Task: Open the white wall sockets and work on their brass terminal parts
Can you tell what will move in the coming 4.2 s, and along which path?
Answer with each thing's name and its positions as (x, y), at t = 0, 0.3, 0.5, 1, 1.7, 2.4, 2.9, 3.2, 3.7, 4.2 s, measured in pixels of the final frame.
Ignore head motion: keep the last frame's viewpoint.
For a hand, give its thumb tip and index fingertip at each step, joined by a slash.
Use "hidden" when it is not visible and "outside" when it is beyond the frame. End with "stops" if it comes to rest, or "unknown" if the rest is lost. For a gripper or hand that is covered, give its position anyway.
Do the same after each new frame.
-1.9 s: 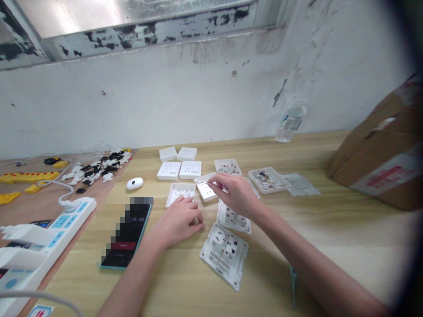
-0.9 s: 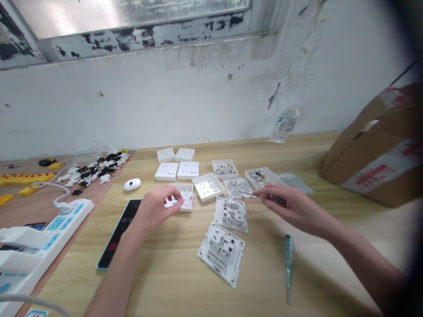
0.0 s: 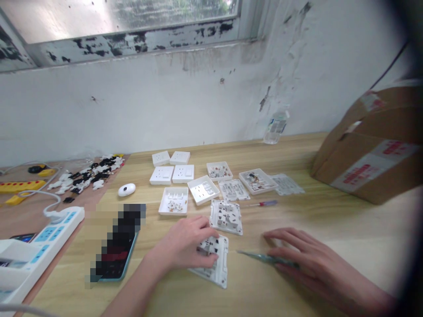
white square socket plate: (211, 260) (196, 230) (205, 236) (205, 251) (187, 238) (186, 237) (186, 232) (185, 235) stops
teal-handled screwdriver: (270, 259) (252, 243) (228, 237) (218, 231) (187, 221) (177, 233) (162, 257) (172, 231) (181, 219) (191, 216)
left hand: (215, 257)/(220, 241) (200, 214)/(206, 206) (193, 205)/(198, 203) (198, 283)/(202, 223) (185, 264)/(184, 215) (192, 256)/(185, 210) (183, 253)/(186, 212) (189, 254)/(188, 212) (185, 255)/(184, 212) (184, 256)/(185, 212)
right hand: (282, 262)/(267, 256) (258, 245)/(253, 245) (235, 238)/(229, 236) (225, 234)/(221, 232) (209, 215)/(210, 218) (193, 235)/(192, 233) (183, 250)/(184, 257) (188, 233)/(189, 234) (209, 221)/(209, 221) (206, 220)/(206, 221)

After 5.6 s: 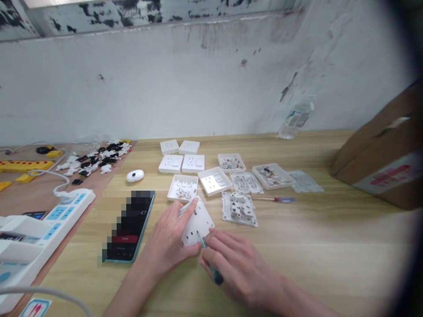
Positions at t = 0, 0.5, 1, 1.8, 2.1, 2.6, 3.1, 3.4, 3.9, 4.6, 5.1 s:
white square socket plate: (196, 224) (195, 221) (195, 222) (192, 221) (192, 222) (194, 222) (192, 220) (192, 220) (187, 219) (199, 226) (215, 247)
teal-handled screwdriver: (210, 261) (210, 256) (220, 244) (226, 241) (226, 235) (226, 232) (222, 245) (209, 254) (216, 257) (237, 237) (253, 238)
left hand: (194, 239)/(196, 198) (194, 236)/(194, 196) (197, 234)/(192, 196) (191, 236)/(191, 198) (190, 236)/(193, 199) (190, 236)/(196, 200) (188, 234)/(194, 199) (187, 233)/(193, 199) (187, 233)/(187, 197) (201, 245)/(186, 191) (207, 269)/(209, 227)
right hand: (208, 258)/(205, 262) (210, 249)/(206, 254) (215, 245)/(214, 246) (220, 244)/(218, 244) (224, 239)/(220, 238) (220, 235)/(219, 235) (216, 248)/(211, 250) (208, 253)/(203, 253) (216, 253)/(211, 257) (249, 249)/(235, 244) (283, 201)/(279, 197)

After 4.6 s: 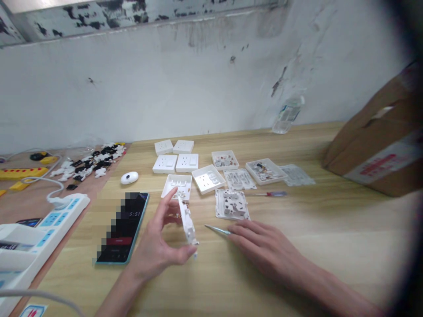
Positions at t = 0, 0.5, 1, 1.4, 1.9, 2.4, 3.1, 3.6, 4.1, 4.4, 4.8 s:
white square socket plate: (188, 225) (205, 244) stops
teal-handled screwdriver: (228, 233) (243, 233) stops
small red-and-blue-handled screwdriver: (271, 194) (273, 195) (252, 186) (215, 177) (209, 178) (210, 178) (209, 179) (208, 180) (206, 183) (204, 188) (202, 188)
small brass terminal piece: hidden hidden hidden (167, 195) (177, 178) stops
left hand: (193, 242)/(177, 190) (200, 266)/(202, 225) (172, 212)/(178, 203) (168, 203)/(171, 189) (179, 176)/(179, 174) (177, 179)/(179, 175) (177, 183)/(181, 179) stops
right hand: (241, 245)/(228, 240) (276, 196)/(272, 192) (258, 190)/(253, 187) (219, 178)/(213, 179) (214, 179)/(207, 179) (216, 178)/(210, 178) (215, 176)/(208, 180) (215, 177)/(209, 182) (212, 183)/(203, 182) (206, 187)/(201, 194) (203, 188)/(201, 194)

